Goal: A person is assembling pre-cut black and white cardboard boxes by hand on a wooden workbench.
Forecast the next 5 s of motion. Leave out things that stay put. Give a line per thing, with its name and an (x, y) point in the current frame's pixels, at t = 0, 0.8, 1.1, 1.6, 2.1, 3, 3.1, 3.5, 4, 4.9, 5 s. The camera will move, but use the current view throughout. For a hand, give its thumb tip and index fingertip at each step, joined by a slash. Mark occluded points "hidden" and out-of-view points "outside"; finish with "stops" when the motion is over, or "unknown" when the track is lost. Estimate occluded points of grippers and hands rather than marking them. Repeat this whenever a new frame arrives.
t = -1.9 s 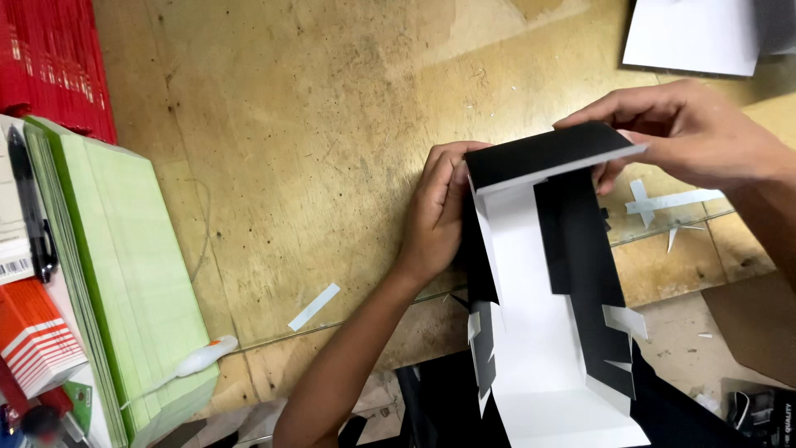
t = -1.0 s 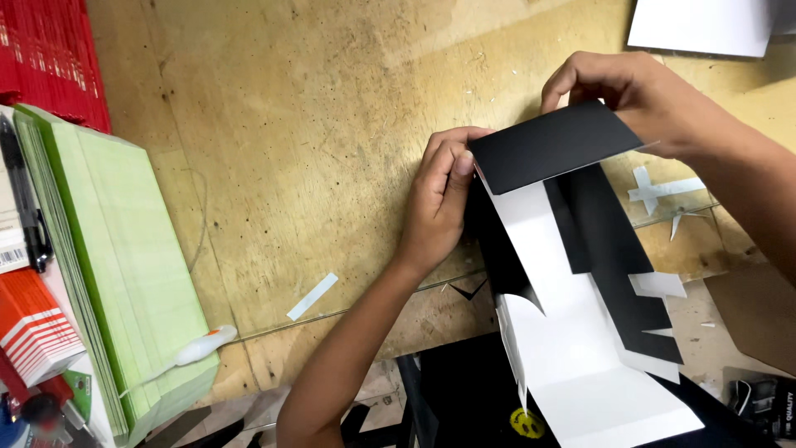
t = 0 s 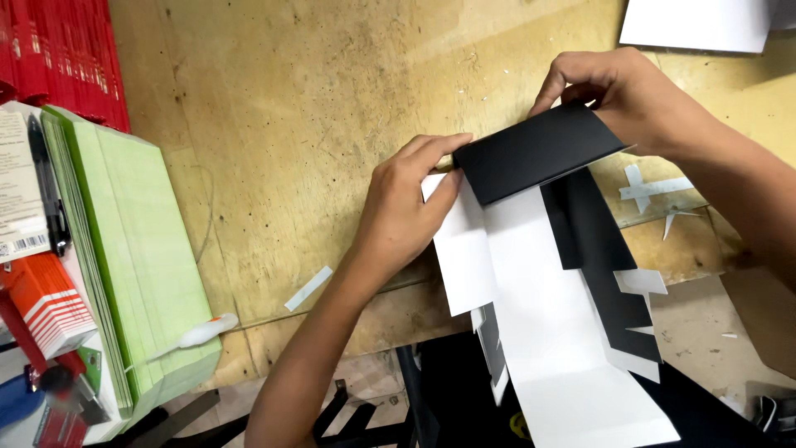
black and white cardboard box: (541, 261) (534, 287) (531, 291) (535, 287) (585, 234) (547, 204) (541, 205) (535, 196) (534, 198) (544, 194) (543, 190)
left hand: (454, 177)/(456, 120) (464, 197)/(465, 183) (457, 197)/(479, 182) (459, 183)/(477, 169) (450, 169)/(434, 180) (432, 166)/(449, 125) (430, 162)/(445, 125) (426, 165)/(441, 127) (427, 171)/(444, 133) (437, 171)/(449, 130) (435, 172)/(448, 131)
right hand: (538, 133)/(539, 124) (590, 172)/(556, 149) (546, 190)/(550, 150) (558, 145)/(538, 145) (487, 108)/(474, 105) (552, 152)/(524, 142) (556, 155)/(528, 150) (556, 147)/(519, 151) (560, 148)/(524, 140) (564, 160)/(535, 150) (563, 161)/(538, 151)

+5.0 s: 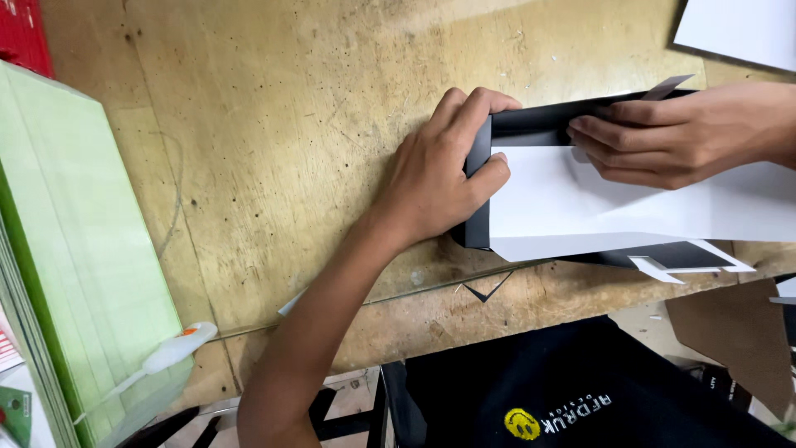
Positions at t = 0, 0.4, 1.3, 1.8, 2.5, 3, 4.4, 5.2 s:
black and white cardboard box: (607, 190) (594, 182) (589, 174) (595, 170) (592, 166) (589, 166) (607, 170) (578, 174)
left hand: (495, 161)/(512, 115) (488, 159)/(501, 111) (485, 158)/(498, 109) (487, 159)/(495, 109) (490, 158)/(491, 112) (488, 160)/(491, 112) (492, 145)/(478, 93) (486, 154)/(472, 113)
right hand: (619, 158)/(588, 145) (615, 148)/(575, 130) (599, 135)/(581, 118) (612, 127)/(582, 112) (605, 118)/(581, 106) (585, 135)/(576, 130) (499, 74)/(438, 46) (483, 85)/(409, 84)

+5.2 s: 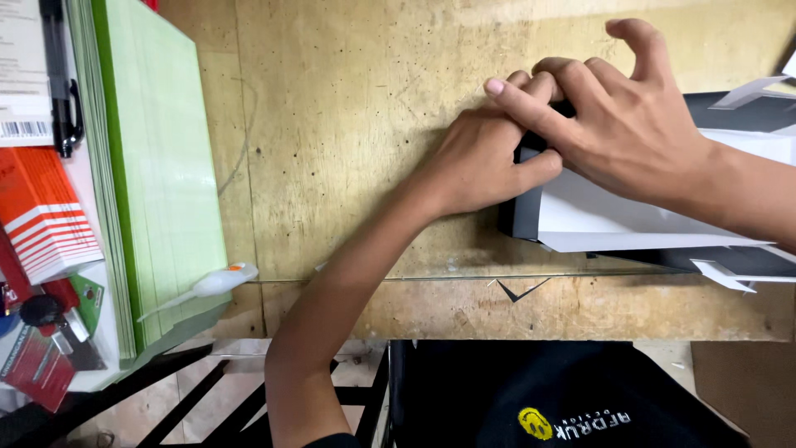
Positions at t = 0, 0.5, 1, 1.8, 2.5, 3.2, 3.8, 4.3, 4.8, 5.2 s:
black and white cardboard box: (647, 193) (664, 196) (667, 189) (617, 163) (596, 161) (614, 185) (601, 191) (610, 196) (617, 213) (622, 247)
left hand: (555, 156)/(548, 114) (568, 141)/(566, 83) (572, 126)/(580, 110) (550, 182)/(527, 84) (532, 106)/(559, 23) (544, 102)/(643, 12) (561, 103)/(656, 33) (549, 151)/(614, 107) (595, 139)/(580, 87) (582, 169)/(606, 112)
right hand: (564, 88)/(491, 74) (552, 104)/(526, 38) (589, 182)/(595, 166) outside/(787, 104) (684, 133)/(694, 81) (694, 93)/(700, 94) (672, 118)/(654, 103) (645, 130)/(639, 78) (636, 161)/(612, 139) (616, 196)/(595, 178)

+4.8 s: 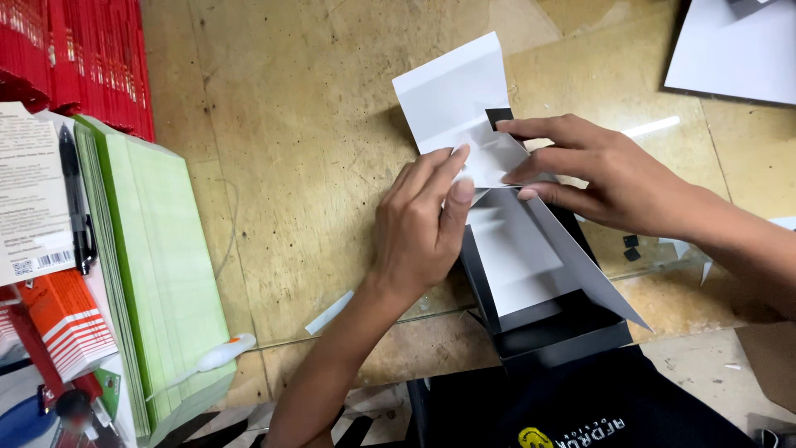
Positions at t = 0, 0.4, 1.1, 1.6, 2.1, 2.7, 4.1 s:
black and white cardboard box: (522, 243) (532, 271) (512, 274) (513, 272) (509, 277) (501, 286) (499, 289)
left hand: (475, 191)/(466, 148) (481, 212)/(482, 167) (416, 226)/(437, 209) (430, 211)/(442, 198) (453, 209)/(428, 214) (449, 192)/(427, 223) (474, 191)/(470, 190)
right hand: (530, 196)/(509, 181) (521, 227)/(502, 215) (522, 219)/(487, 187) (543, 218)/(497, 207) (535, 220)/(504, 221) (513, 220)/(495, 222) (494, 239)/(494, 221)

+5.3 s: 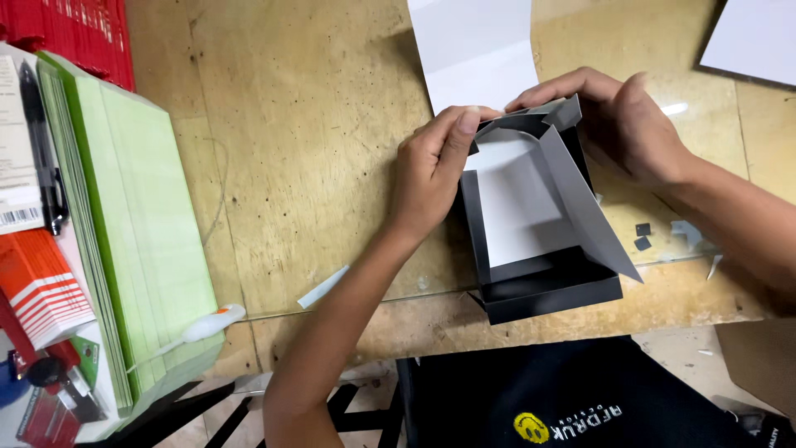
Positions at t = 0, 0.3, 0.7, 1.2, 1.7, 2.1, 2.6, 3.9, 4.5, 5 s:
black and white cardboard box: (529, 199) (530, 204) (530, 207) (542, 203) (550, 213) (545, 222) (548, 216) (540, 220) (571, 228) (572, 239)
left hand: (472, 119)/(497, 113) (480, 118)/(506, 137) (503, 131)/(485, 137) (500, 127)/(436, 43) (492, 158)/(501, 130) (480, 151)/(498, 127) (482, 151)/(493, 125) (485, 152)/(478, 142) (476, 186)/(498, 179) (514, 192)/(506, 161)
right hand: (621, 90)/(529, 103) (555, 105)/(518, 127) (534, 114)/(525, 120) (551, 120)/(574, 36) (548, 115)/(566, 111) (592, 184)/(614, 27) (644, 155)/(616, 103) (605, 152)/(588, 123) (628, 112)/(594, 115) (585, 190)/(584, 150)

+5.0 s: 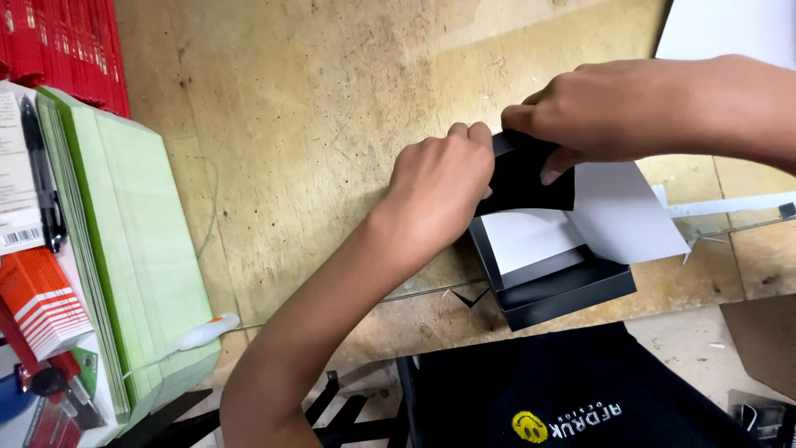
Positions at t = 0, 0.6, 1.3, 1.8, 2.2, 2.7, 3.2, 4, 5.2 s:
black and white cardboard box: (541, 227) (534, 227) (566, 205) (565, 204) (562, 206) (567, 209) (565, 204) (572, 209) (578, 200)
left hand: (484, 185)/(473, 156) (452, 169)/(467, 154) (515, 140)/(518, 105) (505, 133)/(523, 105) (519, 139)/(534, 54) (531, 126)/(560, 76) (527, 130)/(546, 76) (520, 144)/(539, 63) (517, 139)/(541, 64)
right hand: (550, 179)/(546, 140) (548, 168)/(544, 127) (585, 148)/(566, 93) (597, 150)/(565, 108) (583, 140)/(570, 118) (575, 211)/(513, 189) (560, 209)/(517, 193) (551, 206)/(530, 180) (560, 202)/(509, 181)

